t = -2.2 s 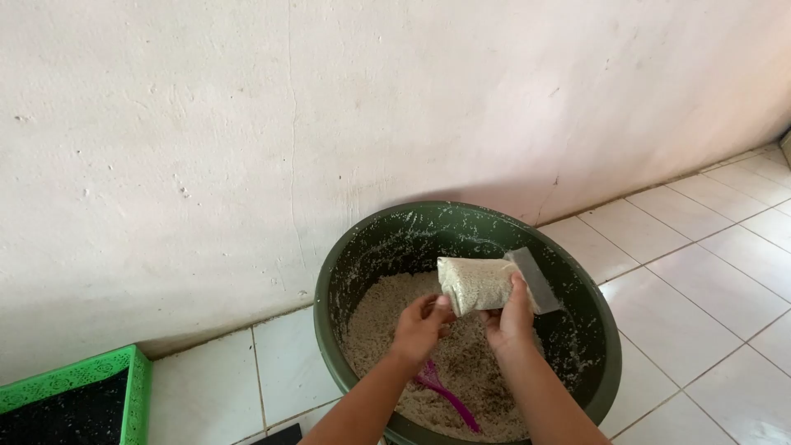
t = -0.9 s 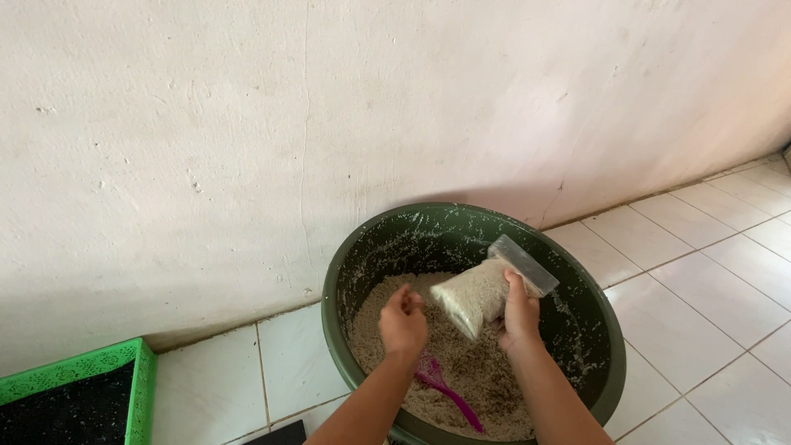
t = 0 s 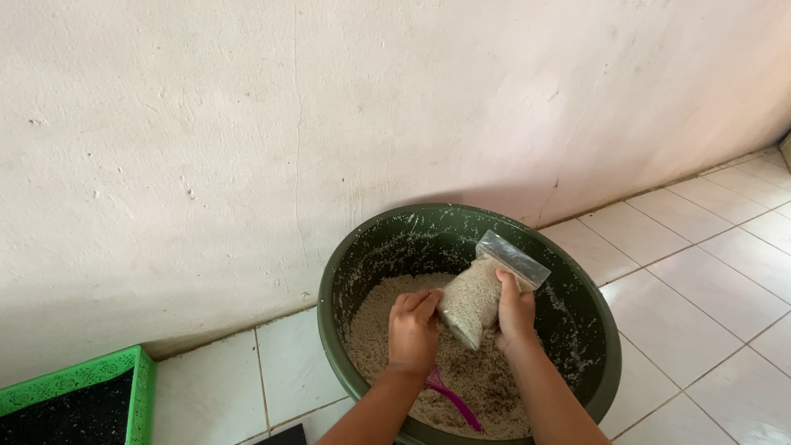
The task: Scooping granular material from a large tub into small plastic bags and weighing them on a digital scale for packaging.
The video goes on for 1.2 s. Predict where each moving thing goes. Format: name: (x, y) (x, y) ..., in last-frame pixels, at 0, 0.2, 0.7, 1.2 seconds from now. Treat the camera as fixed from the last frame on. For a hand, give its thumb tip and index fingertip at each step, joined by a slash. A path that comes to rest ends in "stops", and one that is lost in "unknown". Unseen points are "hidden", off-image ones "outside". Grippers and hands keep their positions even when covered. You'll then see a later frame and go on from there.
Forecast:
filled clear plastic bag of grains: (482, 293) (485, 294) (450, 303) (424, 331)
left hand: (433, 311)/(439, 292) (430, 314)/(443, 299) (392, 290)/(393, 327) (384, 291)/(387, 297)
right hand: (501, 275)/(499, 273) (506, 273)/(508, 274) (457, 289)/(466, 277) (427, 332)/(426, 300)

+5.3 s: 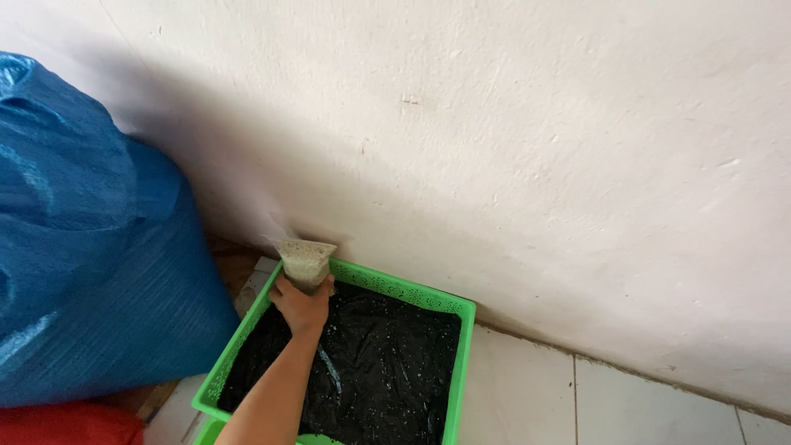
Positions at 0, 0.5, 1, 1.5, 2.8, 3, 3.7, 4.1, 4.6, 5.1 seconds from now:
left hand: (331, 277)/(280, 272) (303, 349)/(335, 347) outside outside outside outside outside outside outside outside

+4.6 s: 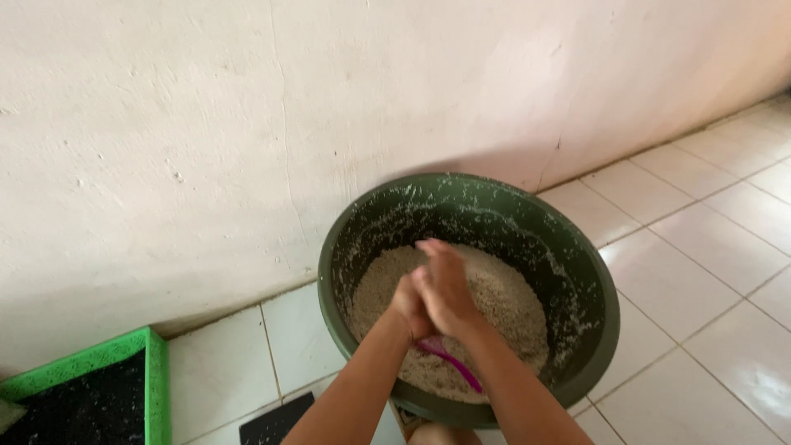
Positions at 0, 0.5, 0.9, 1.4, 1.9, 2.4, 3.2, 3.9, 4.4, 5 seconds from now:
left hand: (417, 258)/(458, 270) (403, 245)/(450, 257) (398, 240)/(438, 249) (394, 238)/(436, 237) (388, 242)/(438, 248) (456, 282)/(431, 251) (395, 235)/(432, 252) (392, 242)/(426, 262) (425, 236)/(431, 230) (405, 252)/(448, 268)
right hand: (415, 266)/(417, 242) (422, 269)/(432, 247) (417, 265)/(417, 246) (397, 294)/(391, 245) (440, 258)/(436, 239) (488, 254)/(418, 255) (415, 285)/(415, 242) (425, 280)/(427, 243) (468, 279)/(442, 266) (421, 285)/(429, 267)

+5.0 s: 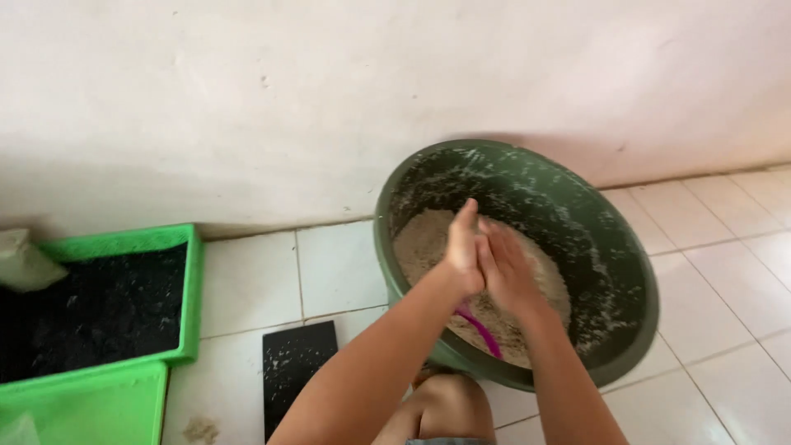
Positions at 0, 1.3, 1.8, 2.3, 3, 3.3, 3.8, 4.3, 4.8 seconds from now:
clear plastic zip bag: hidden outside outside outside (321, 404) (303, 398) (278, 432) outside outside
left hand: (475, 201)/(507, 228) outside outside outside (289, 402)/(287, 391) (306, 434)/(269, 393) (310, 442)/(246, 413) outside/(230, 420) outside/(231, 404)

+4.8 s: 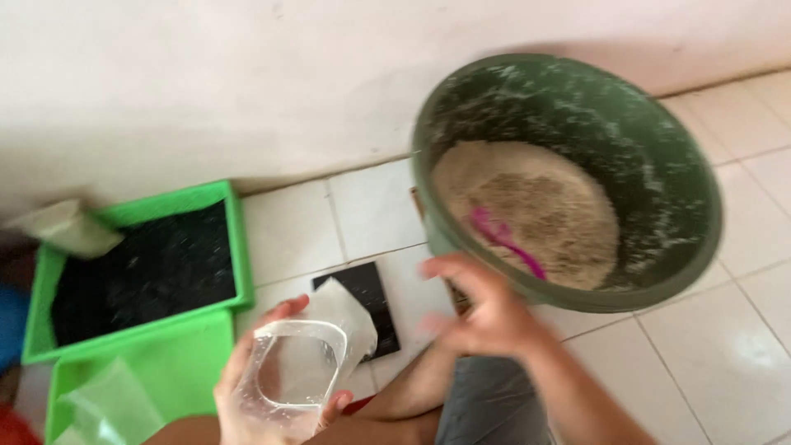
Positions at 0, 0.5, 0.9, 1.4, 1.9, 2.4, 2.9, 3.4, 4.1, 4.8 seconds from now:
clear plastic zip bag: (305, 358) (534, 152) (511, 168) (517, 171) (516, 169) (519, 173) (514, 169) (517, 167) (517, 168) (512, 171)
pink plastic scoop: (507, 244) (518, 244) (520, 223) (533, 230) (559, 238) (614, 158) (559, 154) (625, 184) (597, 214) (564, 155)
left hand: (350, 402)/(292, 311) (542, 191)/(528, 109) (535, 200)/(496, 136) (532, 210)/(496, 136) (529, 209)/(488, 134) (524, 210)/(484, 130) stops
right hand: (429, 323)/(426, 269) (522, 264)/(543, 251) (546, 230)/(548, 232) (556, 218)/(586, 236) (586, 230)/(615, 250) (656, 170)/(690, 230) (608, 173)/(609, 199) (657, 205)/(664, 219) (625, 215)/(647, 235) (607, 176)/(604, 199)

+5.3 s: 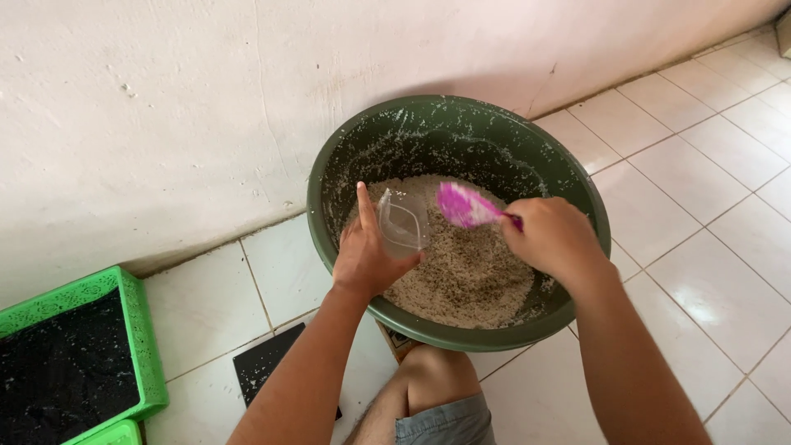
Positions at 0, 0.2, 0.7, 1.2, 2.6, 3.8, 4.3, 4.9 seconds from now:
pink plastic scoop: (471, 208) (465, 245) (466, 261) (452, 199) (439, 270) (415, 207) (465, 267) (479, 273)
right hand: (514, 221)/(518, 244) (497, 244)/(508, 256) (484, 258)/(514, 271) (491, 214)/(489, 224) (449, 264)/(473, 282) (454, 232)/(460, 242) (493, 259)/(500, 268) (504, 268)/(523, 283)

